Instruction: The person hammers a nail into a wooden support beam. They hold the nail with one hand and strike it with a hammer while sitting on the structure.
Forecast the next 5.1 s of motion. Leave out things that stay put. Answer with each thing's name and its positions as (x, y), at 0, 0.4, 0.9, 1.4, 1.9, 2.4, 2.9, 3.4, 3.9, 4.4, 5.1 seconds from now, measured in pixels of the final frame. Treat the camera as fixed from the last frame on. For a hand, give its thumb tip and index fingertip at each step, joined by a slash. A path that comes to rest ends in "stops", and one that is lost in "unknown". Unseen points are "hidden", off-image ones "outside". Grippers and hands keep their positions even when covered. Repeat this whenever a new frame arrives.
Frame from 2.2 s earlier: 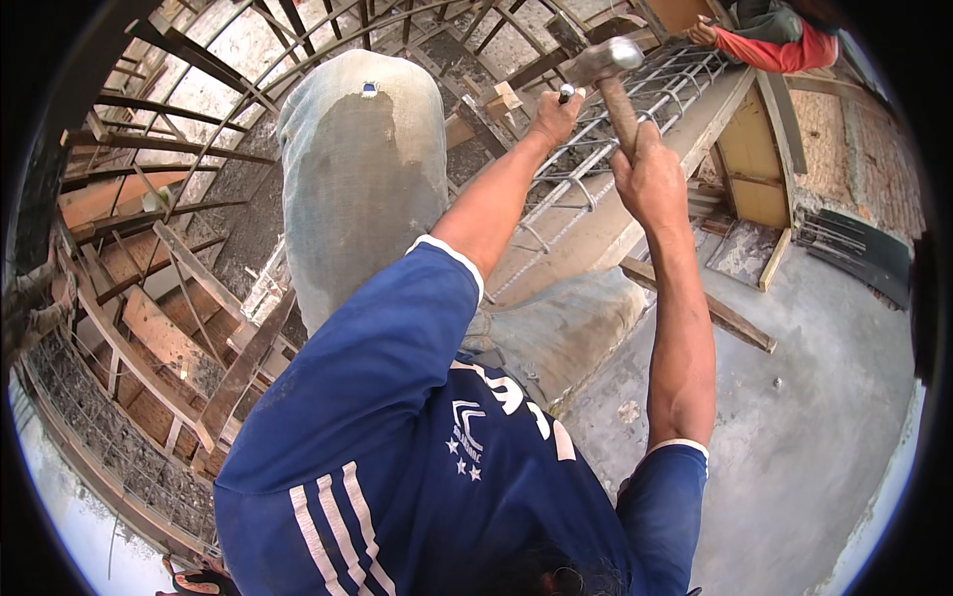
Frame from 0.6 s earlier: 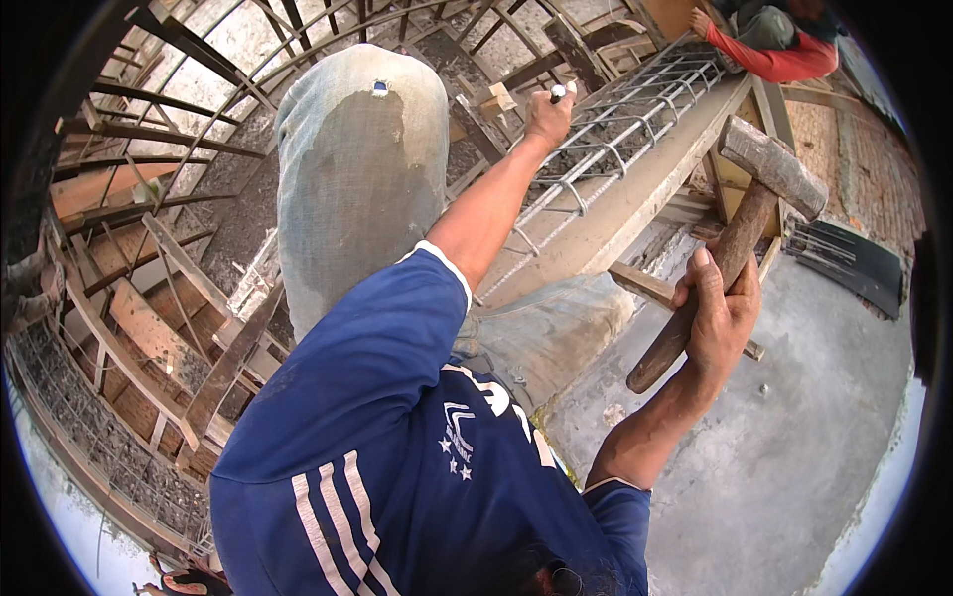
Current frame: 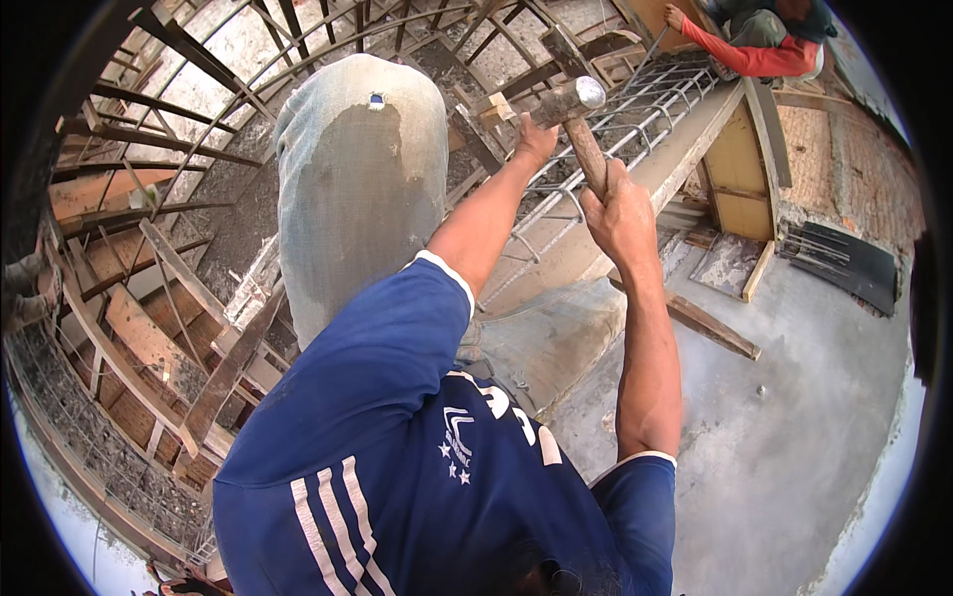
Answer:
wooden-handled sledge hammer: (585, 146) (589, 360) (581, 365) (586, 368) (585, 366) (580, 368) (585, 365) (584, 366) (584, 369) (592, 366) (569, 307)
long steel chisel bar: (562, 143) (557, 149) (557, 167) (539, 149) (568, 156) (569, 151) (581, 152) (573, 168) (585, 143) (562, 217) (557, 130)
left hand: (566, 132)/(562, 135) (583, 140)/(569, 148) (578, 132)/(568, 151) (560, 99)/(552, 114) (608, 112)/(597, 126) (607, 103)/(590, 118) (603, 101)/(588, 119) (604, 169)/(584, 177) (613, 136)/(601, 148) (594, 217)/(572, 219) (585, 125)/(577, 142)
right hand: (601, 206)/(617, 203) (574, 357)/(578, 361) (564, 364)/(564, 367) (569, 367)/(568, 366) (569, 364)/(569, 365) (568, 361)/(565, 362) (570, 360)/(567, 361) (572, 363)/(571, 364) (574, 367)/(572, 368) (580, 363)/(581, 368) (565, 301)/(561, 299)

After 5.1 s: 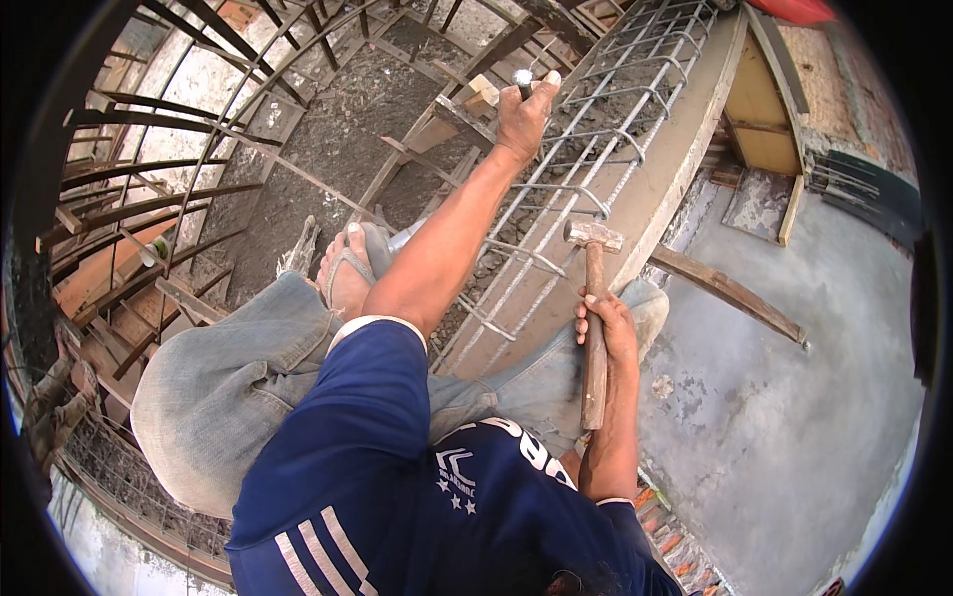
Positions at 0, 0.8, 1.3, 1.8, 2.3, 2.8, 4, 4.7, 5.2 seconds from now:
wooden-handled sledge hammer: (596, 302) (571, 321) stops
long steel chisel bar: (523, 95) (596, 168) (587, 82) (570, 88) (592, 95) (539, 77) (572, 90) (567, 137) (561, 163)
left hand: (555, 79)/(553, 103) (673, 189)/(667, 167) (608, 228)/(571, 189) (607, 229)/(570, 192) (610, 228)/(574, 192) (607, 225)/(572, 191) (609, 226)/(574, 194) (608, 227)/(577, 196) (605, 230)/(582, 204)
right hand: (590, 297)/(585, 291) (656, 142)/(645, 140) (709, 10)/(681, 56) (585, 32)/(588, 64) (634, 44)/(625, 71) (532, 36)/(539, 63) (612, 9)/(616, 42) (580, 121)/(579, 132) (576, 167)/(569, 172)

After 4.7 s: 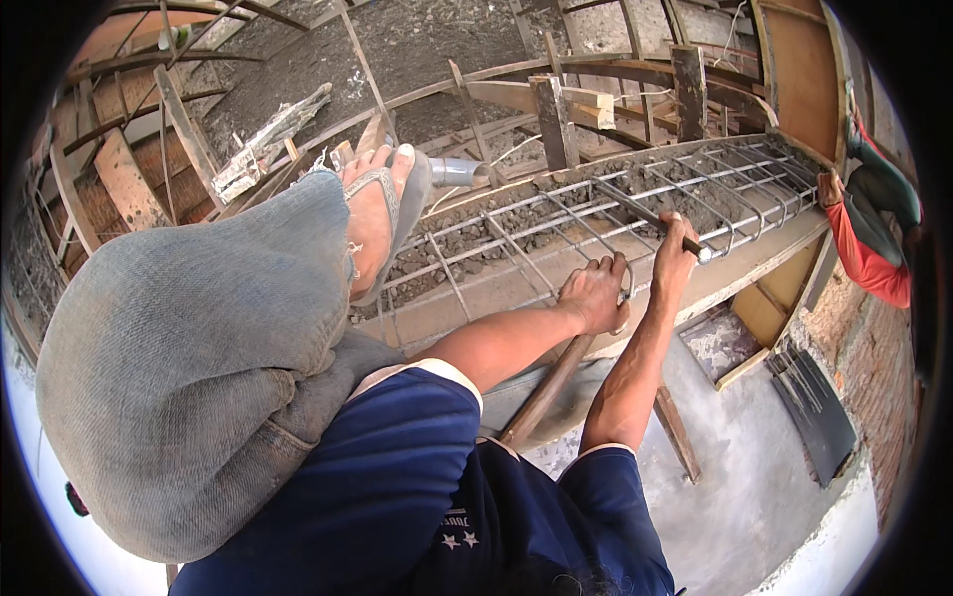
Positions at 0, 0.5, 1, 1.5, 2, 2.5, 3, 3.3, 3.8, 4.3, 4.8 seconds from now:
long steel chisel bar: (649, 216) (630, 233) (640, 247) (619, 208) (629, 211) (649, 225) (532, 224) (660, 222) (712, 240) (619, 251) (639, 259)
right hand: (672, 217)/(659, 219) (640, 247)/(629, 245) (654, 263)/(641, 262) (628, 202)/(617, 205) (631, 211)/(619, 210) (663, 238)/(649, 229) (522, 214)/(525, 218) (673, 217)/(655, 228) (772, 260)/(753, 269) (627, 255)/(622, 256) (654, 259)/(641, 263)

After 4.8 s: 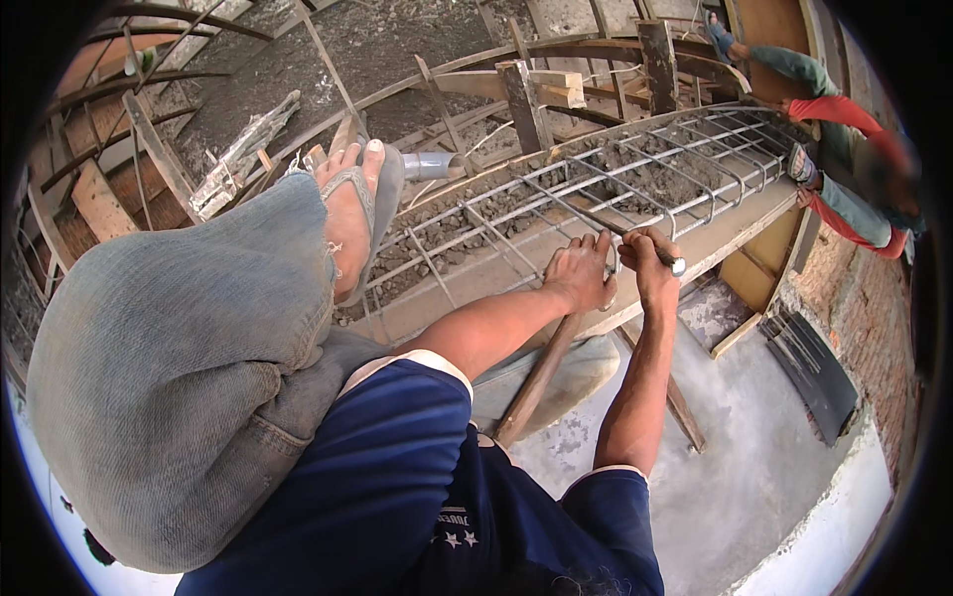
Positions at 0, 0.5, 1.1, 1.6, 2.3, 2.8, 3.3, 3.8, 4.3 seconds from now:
long steel chisel bar: (621, 232) (643, 248) (631, 239) (649, 253) (628, 241) (634, 243) (627, 244) (635, 237) (641, 236)
right hand: (636, 231)/(623, 236) (670, 251)/(653, 254) (646, 234)/(633, 240) (693, 271)/(677, 273) (660, 257)/(650, 256) (663, 250)/(656, 250) (649, 245)/(641, 245) (668, 251)/(660, 252) (666, 241)/(659, 242)

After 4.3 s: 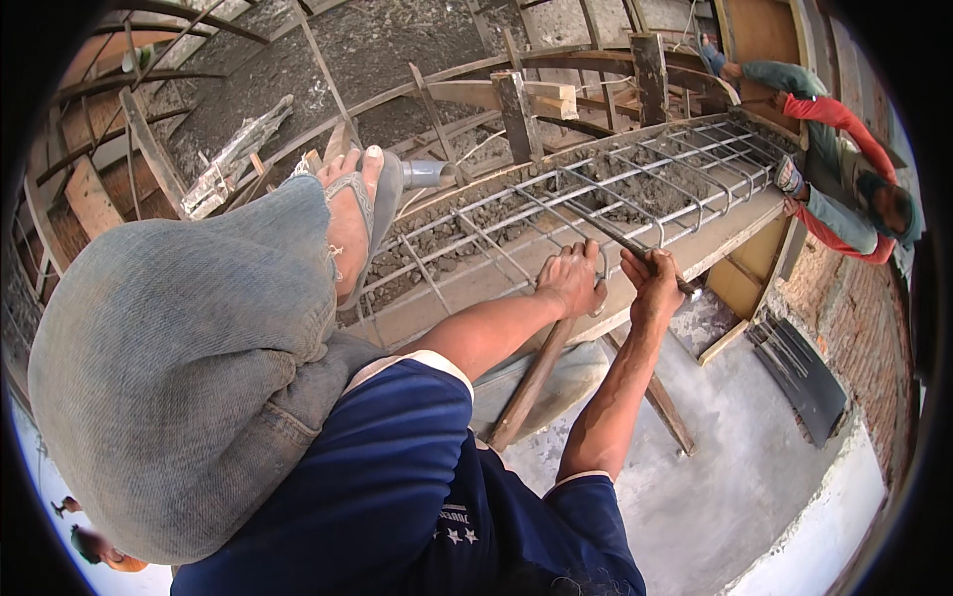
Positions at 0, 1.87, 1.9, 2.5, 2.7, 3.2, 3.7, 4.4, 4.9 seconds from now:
long steel chisel bar: (631, 246) (640, 239) (639, 239) (632, 243) (640, 248) (690, 280) (649, 217) (609, 224) (608, 231)
right hand: (656, 250)/(649, 251) (669, 237)/(660, 247) (668, 236)/(659, 245) (678, 245)/(668, 252) (686, 254)/(676, 261) (760, 307)/(745, 314) (677, 197)/(660, 214) (643, 225)/(627, 237) (629, 228)/(616, 236)

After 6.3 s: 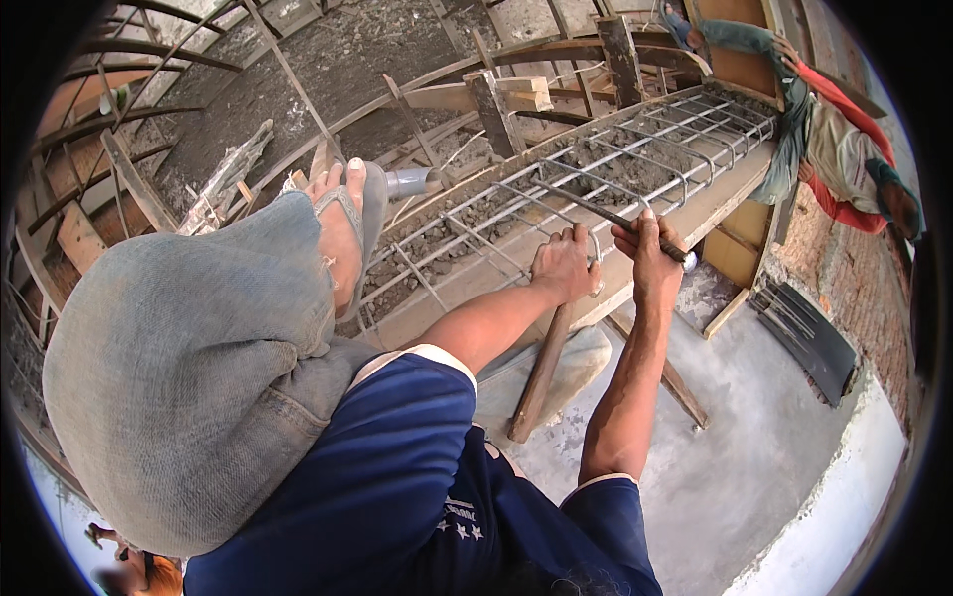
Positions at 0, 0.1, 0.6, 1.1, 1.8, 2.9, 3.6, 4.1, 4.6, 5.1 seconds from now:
wooden-handled sledge hammer: (549, 352) (549, 352) (549, 352) (549, 352) (570, 414) (542, 408) (670, 379) (721, 500) (741, 505) (636, 381)
long steel chisel bar: (618, 221) (613, 197) (623, 229) (747, 315) (750, 487) (641, 263) (659, 251) (672, 245) (663, 240) (627, 274)
left hand: (593, 265)/(576, 234) (593, 265)/(575, 231) (560, 167)/(544, 155) (734, 343)/(724, 334) (809, 516)/(790, 517) (632, 294)/(627, 267) (658, 277)/(648, 259) (671, 269)/(656, 249) (665, 269)/(648, 251) (640, 293)/(628, 277)
right hand: (644, 205)/(628, 221) (630, 186)/(620, 204) (675, 240)/(656, 244) (666, 380)/(684, 353) (537, 424)/(573, 394) (512, 420)/(525, 397) (624, 373)/(666, 376) (716, 448)/(736, 479) (729, 470)/(752, 499) (605, 376)/(648, 364)

